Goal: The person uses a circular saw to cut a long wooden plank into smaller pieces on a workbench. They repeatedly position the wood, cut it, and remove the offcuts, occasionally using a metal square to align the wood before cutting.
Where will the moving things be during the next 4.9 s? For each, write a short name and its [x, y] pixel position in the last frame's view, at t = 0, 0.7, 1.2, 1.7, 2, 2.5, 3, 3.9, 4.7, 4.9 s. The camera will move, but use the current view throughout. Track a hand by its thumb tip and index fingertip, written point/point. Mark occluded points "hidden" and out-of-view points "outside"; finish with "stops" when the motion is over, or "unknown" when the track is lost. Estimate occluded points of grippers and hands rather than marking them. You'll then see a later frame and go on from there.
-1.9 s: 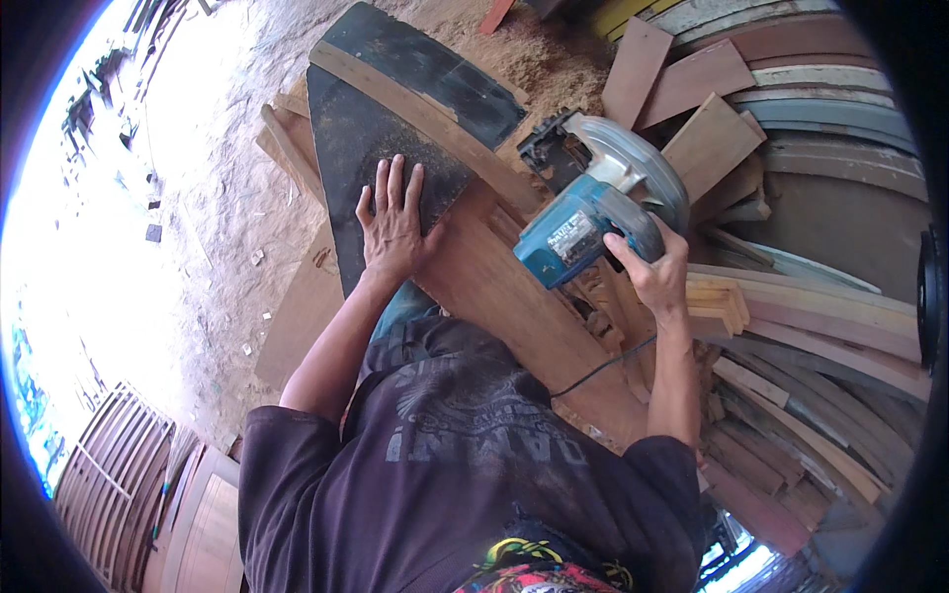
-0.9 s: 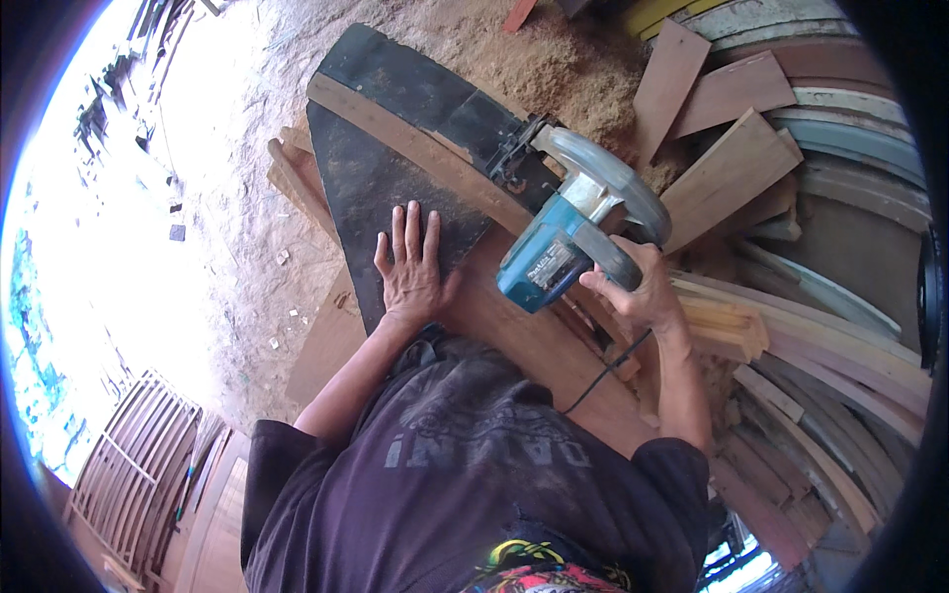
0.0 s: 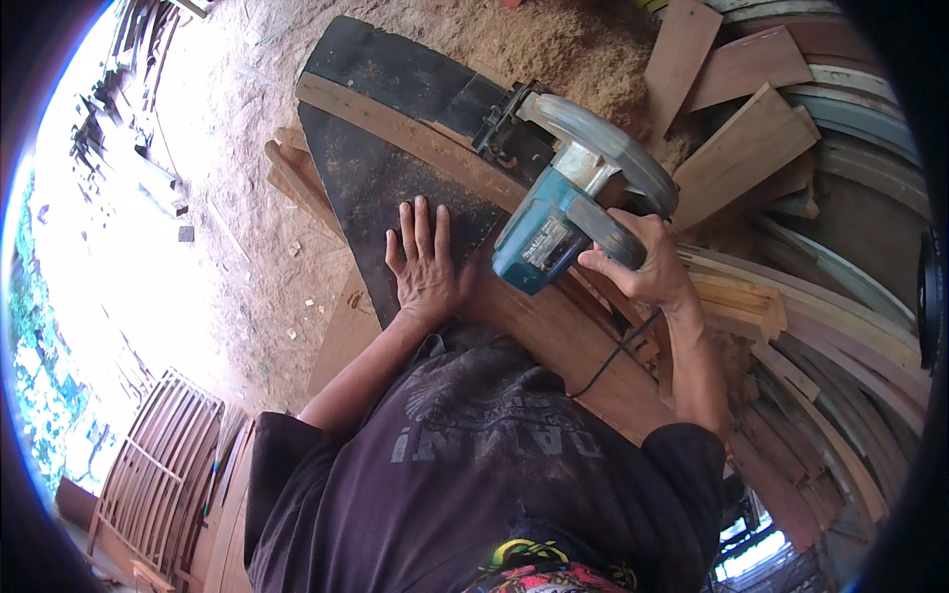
teal circular saw: [578, 185] [576, 179] [578, 169] [581, 168] [579, 165] [580, 163] [570, 156] [540, 144] [502, 129] [515, 134]
black triangular jig with wooden guide strip: [400, 148] [398, 149] [400, 144] [399, 146] [397, 149] [389, 153] [383, 146] [360, 139] [368, 137] [361, 143]
left hand: [476, 256]/[437, 209] [476, 268]/[444, 214] [474, 271]/[444, 215] [477, 270]/[445, 217] [477, 269]/[443, 218] [475, 269]/[441, 217] [474, 267]/[441, 219] [448, 264]/[414, 226] [463, 249]/[425, 208] [466, 247]/[427, 205]
right hand: [586, 257]/[600, 246] [576, 254]/[593, 242] [568, 247]/[589, 234] [564, 244]/[579, 221] [558, 241]/[572, 219] [547, 239]/[562, 214] [526, 231]/[539, 191] [490, 218]/[490, 177] [444, 175]/[435, 149] [449, 167]/[439, 137]

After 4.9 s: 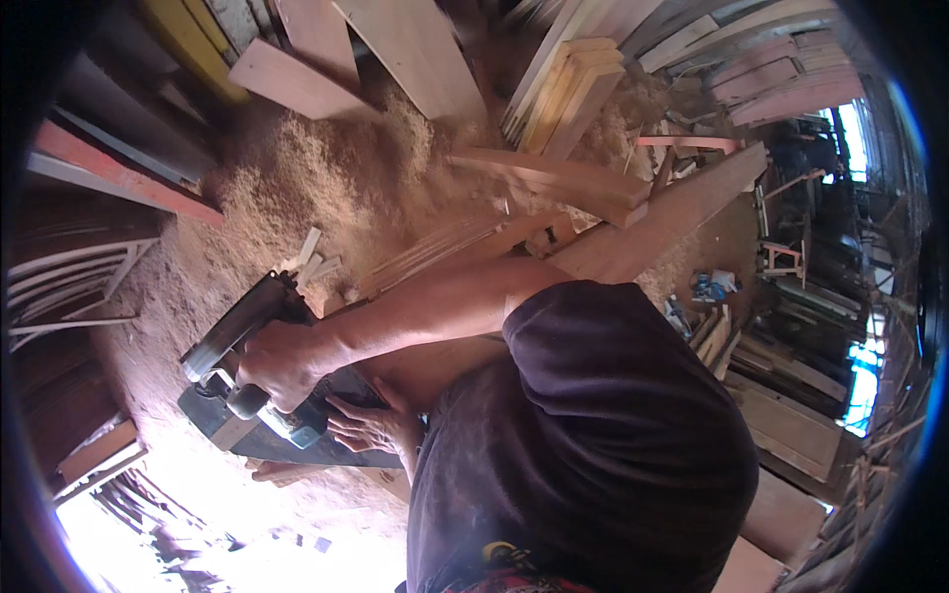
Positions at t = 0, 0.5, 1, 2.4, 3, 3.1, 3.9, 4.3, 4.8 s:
teal circular saw: [255, 356] [380, 269] [685, 248] [674, 205] [677, 207] [675, 203] [686, 195] stops
black triangular jig with wooden guide strip: [255, 437] [285, 406] [298, 399] [250, 401] [265, 390] [259, 394] [332, 412] stops
left hand: [375, 378]/[326, 398] [361, 368]/[309, 387] [345, 368]/[293, 386] [301, 397]/[263, 415] [323, 379]/[282, 400] [325, 378]/[284, 400] [376, 475]/[362, 481] [384, 450]/[365, 460] [383, 447]/[370, 452]
right hand: [280, 396]/[260, 391] [386, 330]/[369, 285] [696, 275]/[700, 243] [706, 219]/[702, 206] [709, 225]/[698, 203] [708, 221]/[698, 201] [458, 373]/[446, 365] [402, 405]/[393, 395] [402, 414]/[392, 401]

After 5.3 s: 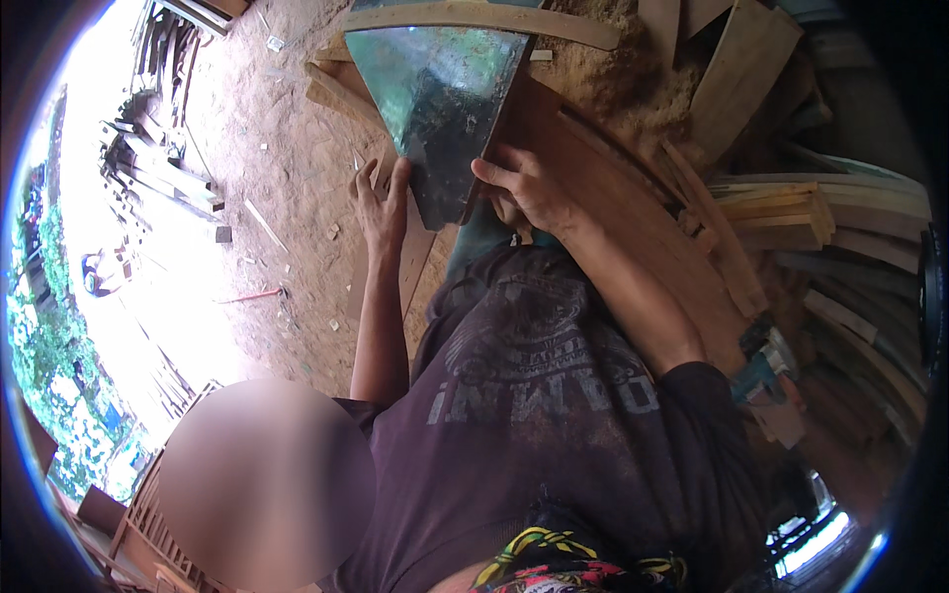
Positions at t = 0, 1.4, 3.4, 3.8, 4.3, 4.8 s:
black triangular jig with wooden guide strip: [440, 92] [530, 45] [775, 471] [766, 462] [776, 452] [792, 438]
left hand: [399, 165]/[384, 167] [373, 189]/[380, 202] [779, 245]/[792, 247] [789, 283]/[796, 281] [732, 215]/[715, 190] [718, 238]/[700, 228]
right hand: [472, 167]/[465, 159] [558, 105]/[550, 101] [727, 494]/[722, 501] [719, 493]/[713, 495] [743, 482]/[736, 481] [759, 473]/[748, 473]

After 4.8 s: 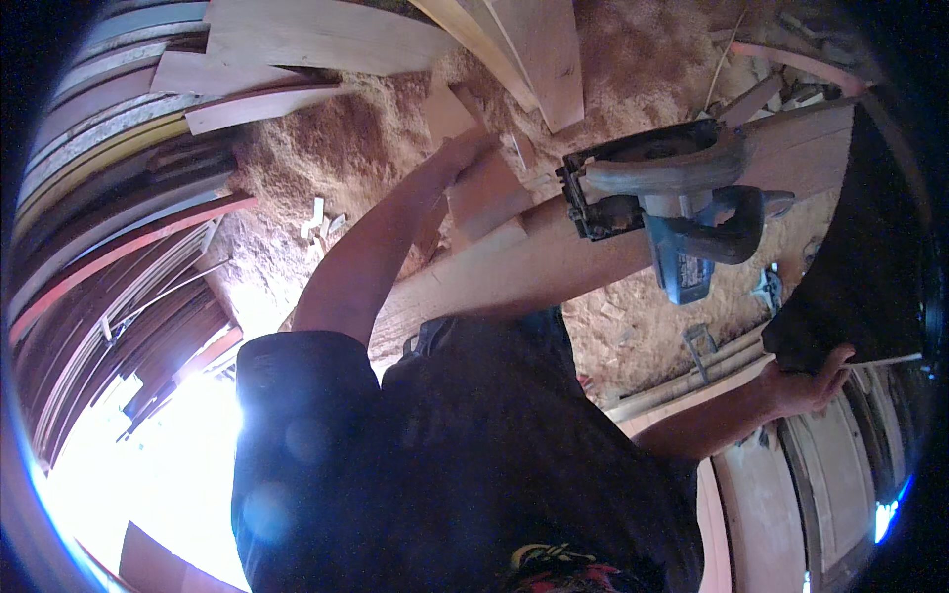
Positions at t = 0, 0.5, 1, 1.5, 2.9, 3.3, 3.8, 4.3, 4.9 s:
black triangular jig with wooden guide strip: [863, 259] [893, 297] [904, 286] hidden [368, 313] [378, 314] [397, 306] [398, 286] [398, 286]
long wooden plank: [474, 163] [335, 244] [333, 342] [330, 358] [308, 339] [304, 341] [301, 331] [342, 395] [342, 395]
left hand: [499, 135]/[492, 142] [323, 251]/[330, 222] [415, 409]/[368, 390] [405, 381]/[361, 368] [338, 361]/[343, 359] [328, 361]/[336, 351] [317, 354]/[315, 355] [375, 367]/[358, 361] [631, 320]/[640, 299]
right hand: [848, 350]/[844, 340] [843, 371]/[847, 354] [725, 529]/[786, 450] outside [438, 330]/[440, 308] [429, 344]/[439, 323] [446, 339]/[455, 334] [601, 342]/[606, 342] [602, 343]/[599, 343]

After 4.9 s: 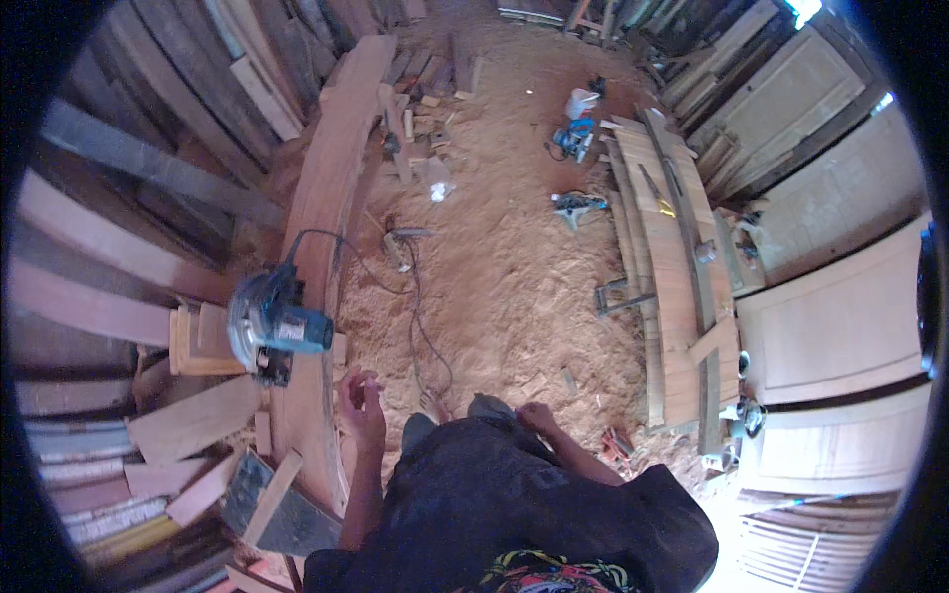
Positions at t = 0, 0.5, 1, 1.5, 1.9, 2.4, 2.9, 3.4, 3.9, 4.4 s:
metal try square: [408, 233] [408, 233] [408, 233] [408, 233] [406, 240] [445, 244] [521, 249] [460, 360] [478, 555] outside
left hand: [372, 380]/[361, 366] [397, 220]/[391, 209] [367, 142]/[345, 114] [362, 147]/[348, 113] [355, 155]/[338, 122] [362, 155]/[343, 122] [416, 166]/[389, 144] [475, 479]/[469, 487] [481, 560]/[471, 539] outside
right hand: [515, 409]/[521, 411] [516, 356]/[521, 363] [525, 267]/[528, 270] [466, 256]/[469, 258] [429, 260]/[425, 248] [465, 284]/[468, 285] [546, 271]/[550, 269] [477, 334]/[477, 328] [448, 524]/[442, 524] [389, 580]/[388, 577]

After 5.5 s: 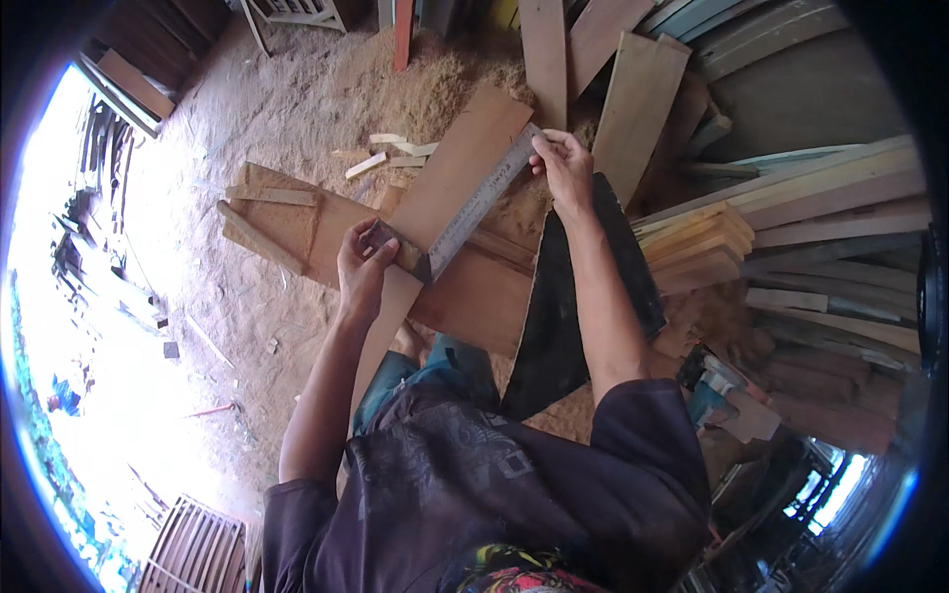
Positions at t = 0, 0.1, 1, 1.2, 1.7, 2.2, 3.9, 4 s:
metal try square: [467, 219] [465, 212] [470, 199] [470, 196] [474, 194] [477, 193] [479, 279] [488, 280]
left hand: [392, 242]/[377, 220] [391, 236]/[374, 215] [388, 234]/[373, 221] [389, 233]/[377, 220] [387, 237]/[371, 227] [391, 239]/[372, 230] [369, 293]/[372, 287] [369, 302]/[373, 296]
right hand: [533, 138]/[536, 134] [527, 133]/[532, 131] [522, 132]/[523, 128] [520, 131]/[524, 127] [522, 130]/[525, 127] [523, 131]/[524, 129] [496, 249]/[495, 242] [473, 277]/[472, 268]

